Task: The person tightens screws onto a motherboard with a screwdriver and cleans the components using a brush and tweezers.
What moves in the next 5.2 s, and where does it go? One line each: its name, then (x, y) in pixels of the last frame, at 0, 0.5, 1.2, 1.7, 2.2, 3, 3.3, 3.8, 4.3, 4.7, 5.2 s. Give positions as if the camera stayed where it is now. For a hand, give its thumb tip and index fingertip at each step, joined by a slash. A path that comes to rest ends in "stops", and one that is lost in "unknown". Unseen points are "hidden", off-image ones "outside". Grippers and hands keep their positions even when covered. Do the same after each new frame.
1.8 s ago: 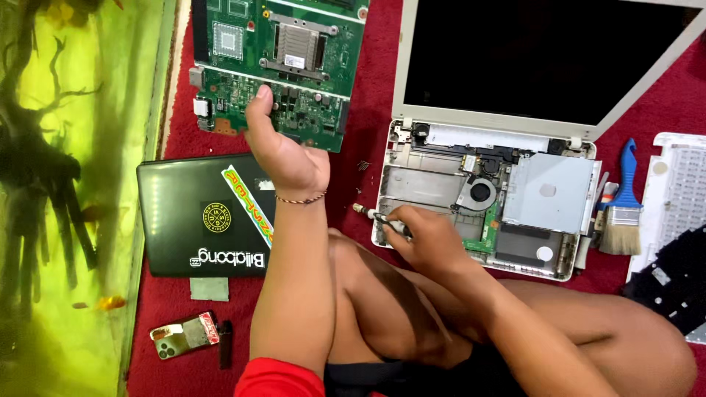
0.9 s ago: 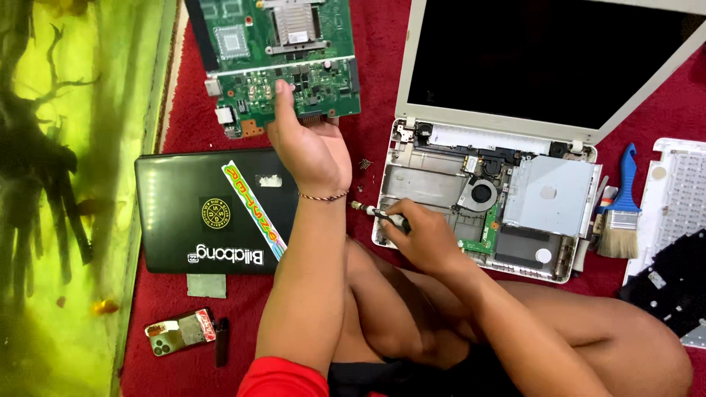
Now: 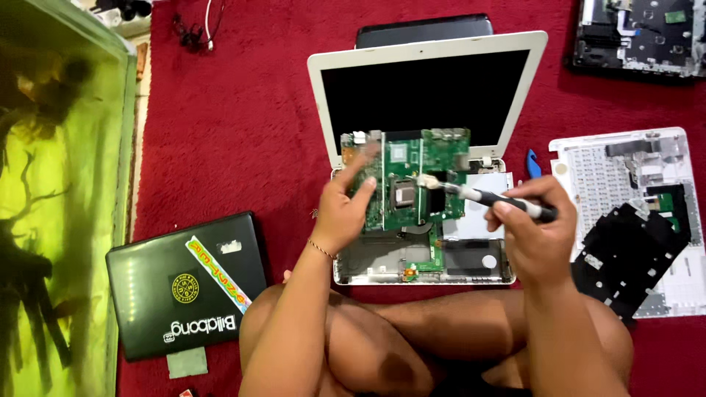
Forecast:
green motherboard: (406, 182) (418, 178) (418, 177) (420, 177) (421, 179) (417, 181) (415, 181) (415, 186) (417, 190) (412, 184) (409, 180)
black and white screwdriver: (489, 198) (471, 186) (465, 190) (463, 190) (458, 191) (466, 195) (465, 196) (466, 200) (466, 202) (471, 199) (461, 207)
left hand: (373, 180)/(376, 145) (396, 183)/(395, 167) (389, 178)/(389, 173) (389, 182)/(390, 177) (388, 185)/(389, 180) (390, 190)/(386, 184) (391, 193)/(387, 187) (391, 200)/(388, 193) (390, 202)/(390, 198) (388, 194)/(387, 188) (384, 188)/(384, 184)
right hand: (498, 203)/(512, 198) (482, 186)/(491, 184) (476, 189)/(485, 187) (475, 189)/(481, 186) (469, 189)/(474, 189) (474, 193)/(484, 191) (472, 194)/(483, 193) (474, 197)/(485, 194) (474, 200)/(482, 194) (482, 197)/(494, 192) (463, 207)/(479, 202)

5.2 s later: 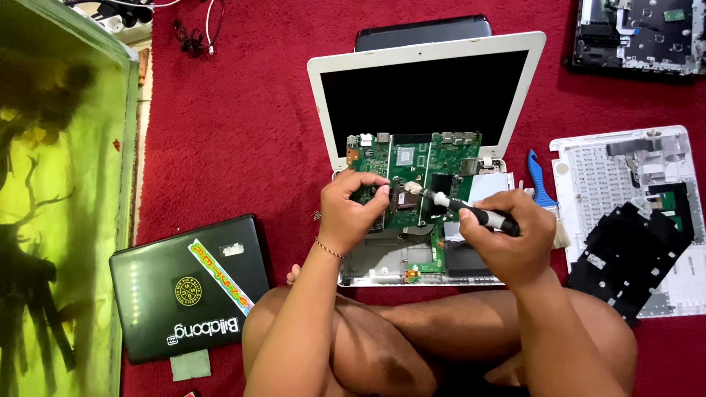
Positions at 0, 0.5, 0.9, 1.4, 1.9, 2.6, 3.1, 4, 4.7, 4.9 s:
green motherboard: (410, 182) (413, 184) (409, 182) (401, 167) (404, 160) (399, 157) (401, 156) (395, 154) (392, 150) (391, 148)
black and white screwdriver: (463, 208) (464, 207) (456, 209) (452, 203) (456, 201) (453, 201) (454, 196) (448, 196) stops
right hand: (464, 208)/(480, 204) (467, 206)/(483, 203) (455, 211)/(471, 210) (461, 204)/(484, 215) (464, 203)/(486, 213) (462, 207)/(481, 211) (453, 213)/(479, 194) (448, 202)/(472, 205) (455, 201)/(473, 212) (461, 200)/(481, 219)

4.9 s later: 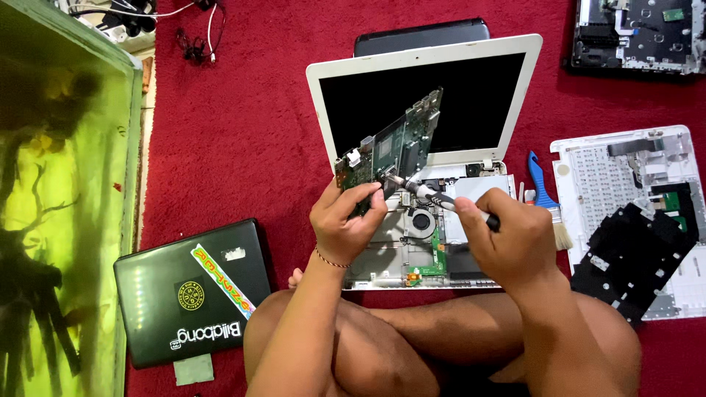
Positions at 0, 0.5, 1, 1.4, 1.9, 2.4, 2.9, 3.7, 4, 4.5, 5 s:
green motherboard: (389, 152) (383, 148) (389, 150) (389, 150) (414, 180) (414, 181) (411, 181) (416, 189) (409, 181) (421, 165) (410, 165)
black and white screwdriver: (445, 201) (440, 198) (443, 202) (444, 203) (470, 208) (467, 209) (467, 209) (469, 211) (478, 207) (487, 184) (472, 191)
left hand: (376, 190)/(378, 188) (372, 187)/(374, 186) (376, 193)/(379, 192) (378, 191)/(379, 189) (374, 188)/(379, 179) (378, 190)/(380, 183) (381, 193)/(376, 189) (387, 200)/(381, 195) (380, 194)/(370, 183) (345, 188)/(328, 134) (394, 204)/(375, 182)
right hand: (460, 203)/(481, 222) (452, 205)/(469, 218) (442, 207)/(457, 203) (445, 207)/(460, 206) (471, 208)/(493, 207) (467, 209)/(484, 206) (468, 209)/(487, 207) (471, 209)/(488, 208) (481, 204)/(501, 204) (493, 186)/(509, 184) (478, 191)/(496, 191)

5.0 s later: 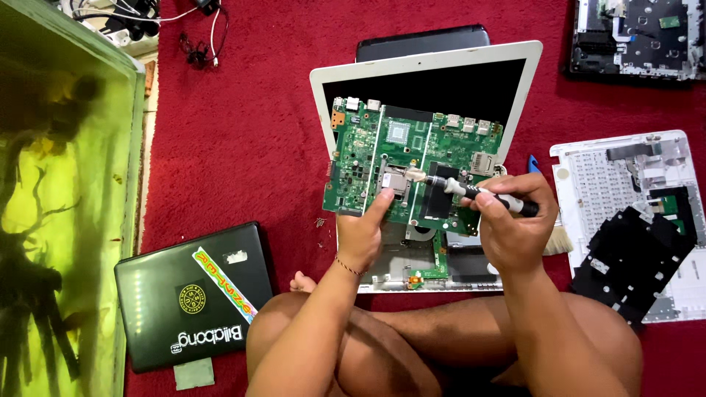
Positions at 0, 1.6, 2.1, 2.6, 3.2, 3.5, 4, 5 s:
green motherboard: (410, 168) (378, 160) (382, 161) (384, 164) (379, 159) stops
black and white screwdriver: (472, 193) (451, 223) (454, 224) (449, 225) (449, 219) (446, 220) (442, 220) (440, 219)
left hand: (394, 206)/(376, 184) (343, 200)/(376, 184) (388, 197)/(379, 189) (386, 198)/(385, 187) (373, 199)/(381, 185) (367, 201)/(383, 182) (367, 198)/(379, 182) (386, 190)/(362, 185)
right hand: (478, 192)/(496, 192) (452, 232)/(474, 224) (460, 231)/(484, 224) (457, 231)/(486, 234) (454, 232)/(481, 215) (457, 231)/(478, 221) (453, 229)/(477, 225) (449, 224)/(470, 226)

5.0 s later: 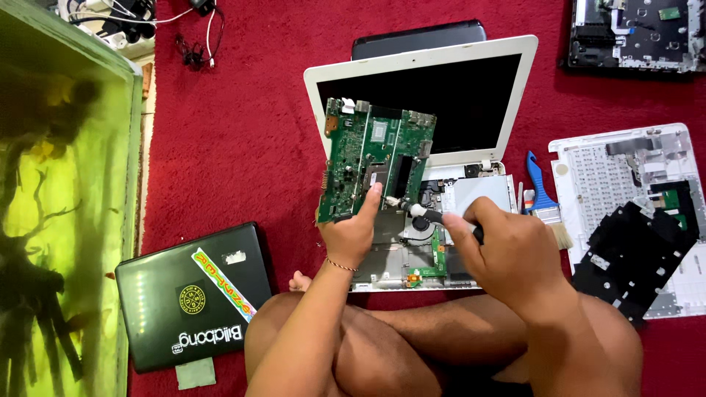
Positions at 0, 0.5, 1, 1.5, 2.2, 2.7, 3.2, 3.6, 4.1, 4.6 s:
green motherboard: (375, 162) (373, 161) (374, 164) (374, 164) (379, 161) (272, 142) (278, 139) (322, 141) (394, 183) (406, 190)
black and white screwdriver: (439, 217) (440, 218) (439, 219) (441, 218) (445, 221) (440, 225) (388, 255) hidden hidden hidden
blue-handled paintbrush: (542, 200) (542, 200) (542, 200) (542, 200) (542, 200) (542, 200) (542, 200) (542, 200) (536, 203) (566, 206)
left hand: (386, 189)/(361, 184) (381, 189)/(355, 183) (383, 192)/(358, 184) (384, 191)/(357, 182) (384, 194)/(359, 183) (283, 167)/(254, 172) (261, 173)/(257, 162) (299, 168)/(293, 153) (364, 181)/(367, 173) (394, 188)/(387, 186)
right hand: (449, 223)/(470, 224) (443, 225)/(465, 223) (441, 224)/(469, 226) (444, 226)/(467, 219) (443, 225)/(463, 223) (430, 232)/(433, 223) (397, 268)/(401, 257) (448, 234)/(451, 219) (529, 199)/(539, 191) (579, 212)/(612, 208)

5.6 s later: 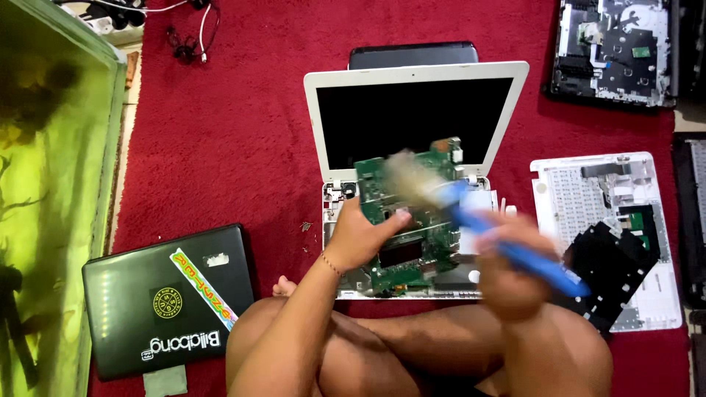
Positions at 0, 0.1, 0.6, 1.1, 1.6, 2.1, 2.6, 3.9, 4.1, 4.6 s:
green motherboard: (409, 218) (411, 219) (397, 220) (344, 152) (331, 152) (339, 157) (363, 171) (363, 195) (352, 183) (323, 165)
blue-handled paintbrush: (474, 221) (440, 207) (516, 175) (417, 219) (451, 223) (461, 216) (503, 178) (511, 219) (487, 218) (516, 226)
left hand: (408, 219)/(400, 206) (412, 220)/(404, 209) (394, 216)/(386, 206) (287, 186)/(311, 178) (286, 169)/(285, 188) (329, 170)/(317, 182) (364, 182)/(355, 173) (360, 201)/(351, 186) (346, 190)/(333, 177) (306, 175)/(295, 153)
right hand: (472, 219)/(491, 226) (439, 215)/(454, 220) (515, 178)/(531, 189) (416, 226)/(424, 233) (458, 229)/(472, 228) (476, 213)/(490, 214) (491, 187)/(506, 188) (516, 211)/(537, 207) (502, 209)/(512, 209) (516, 222)/(534, 217)

